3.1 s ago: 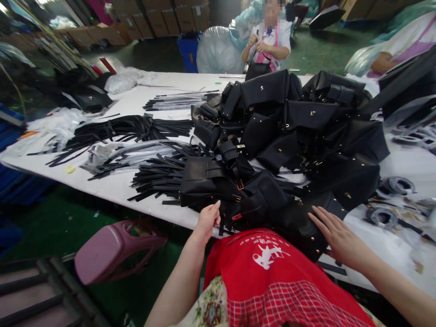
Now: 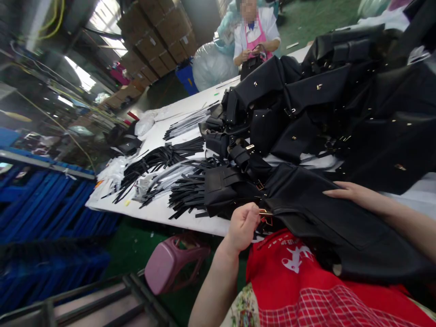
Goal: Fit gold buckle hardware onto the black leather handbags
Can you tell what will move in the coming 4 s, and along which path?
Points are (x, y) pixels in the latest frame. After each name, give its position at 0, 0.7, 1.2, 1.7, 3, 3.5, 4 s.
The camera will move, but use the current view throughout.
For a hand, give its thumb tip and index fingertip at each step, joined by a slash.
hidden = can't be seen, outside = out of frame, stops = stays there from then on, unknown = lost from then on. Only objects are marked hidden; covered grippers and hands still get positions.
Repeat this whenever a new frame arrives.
black leather handbag with gold buckle: (330, 227) (334, 222) (361, 214) (389, 171) (367, 147) stops
black leather handbag with gold buckle: (275, 196) (275, 196) (275, 196) (275, 196) (276, 201) (306, 208) (338, 174)
left hand: (255, 207)/(256, 223) (272, 217)/(269, 222) unknown
right hand: (322, 193)/(319, 191) (328, 199)/(323, 205) (347, 190)/(337, 193) (321, 179)/(320, 184) (281, 189)/(274, 173) (304, 187)/(300, 186) (378, 143)/(370, 157)

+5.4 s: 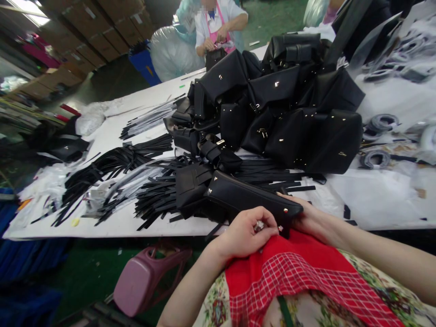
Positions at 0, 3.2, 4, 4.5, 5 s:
black leather handbag with gold buckle: (252, 200) (287, 212) (286, 210) (285, 204) (286, 203)
left hand: (275, 228)/(277, 227) (230, 187)/(229, 186) (232, 178)/(232, 172) (234, 176)/(233, 176) (235, 173)/(235, 171)

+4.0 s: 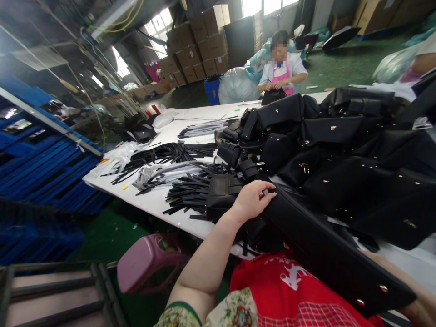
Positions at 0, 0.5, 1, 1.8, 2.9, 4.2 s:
black leather handbag with gold buckle: (327, 247) (323, 244) (323, 243) (309, 226) (312, 224) (313, 227)
left hand: (275, 195)/(275, 191) (275, 195)/(272, 195) (276, 193)/(276, 191) (264, 191)/(265, 190) (266, 215)/(271, 217) (312, 211)/(313, 213)

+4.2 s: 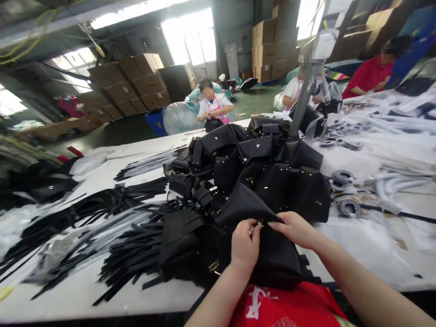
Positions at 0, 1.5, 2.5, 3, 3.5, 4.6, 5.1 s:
black leather handbag with gold buckle: (262, 241) (272, 245) (257, 233) (256, 237) (244, 242) (253, 236) (255, 230)
left hand: (257, 226)/(259, 227) (184, 281)/(186, 279) outside outside outside outside (243, 258)/(244, 259)
right hand: (269, 224)/(273, 232) (271, 222)/(272, 224) (238, 258)/(251, 271) (244, 260)/(243, 263) (249, 238)/(251, 246) (251, 231)/(254, 242) (255, 239)/(250, 244)

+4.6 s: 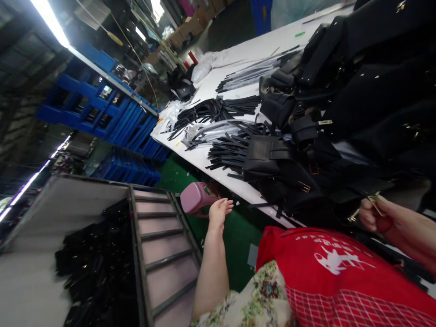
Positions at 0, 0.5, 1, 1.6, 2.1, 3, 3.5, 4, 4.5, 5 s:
black leather handbag with gold buckle: (371, 204) (401, 203) outside outside outside outside outside (433, 204) outside outside
left hand: (229, 199)/(227, 200) (350, 217)/(348, 217) (379, 207)/(374, 216) (402, 230)/(390, 228) (396, 229)/(390, 232) (394, 222)/(386, 224) (397, 224)/(391, 227) (395, 222)/(385, 237) (395, 233)/(395, 236) (407, 232)/(387, 236)
right hand: (374, 197)/(367, 210) (385, 211)/(364, 209) (392, 226)/(371, 222) (397, 236)/(388, 240) (409, 223)/(402, 225) (408, 236)/(400, 227) (421, 246)/(397, 232) (408, 225)/(399, 233) (421, 229)/(413, 233) (410, 226)/(399, 230)

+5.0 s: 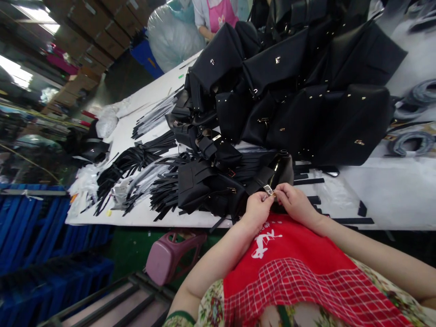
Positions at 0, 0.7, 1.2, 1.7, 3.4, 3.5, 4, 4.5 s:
black leather handbag with gold buckle: (272, 175) (270, 181) (275, 178) (274, 178) (274, 189) (274, 186) outside (307, 91)
left hand: (276, 196)/(272, 204) (276, 205)/(272, 214) (271, 203)/(270, 211) (271, 206)/(271, 212) (223, 206)/(227, 206) (222, 206)/(226, 206) (204, 211)/(212, 216) unknown
right hand: (276, 191)/(276, 195) (283, 158)/(283, 165) (277, 185)/(270, 185) (268, 196)/(270, 199) (273, 182)/(279, 189) (273, 182)/(278, 189) (322, 38)/(292, 54) (222, 170)/(223, 156)

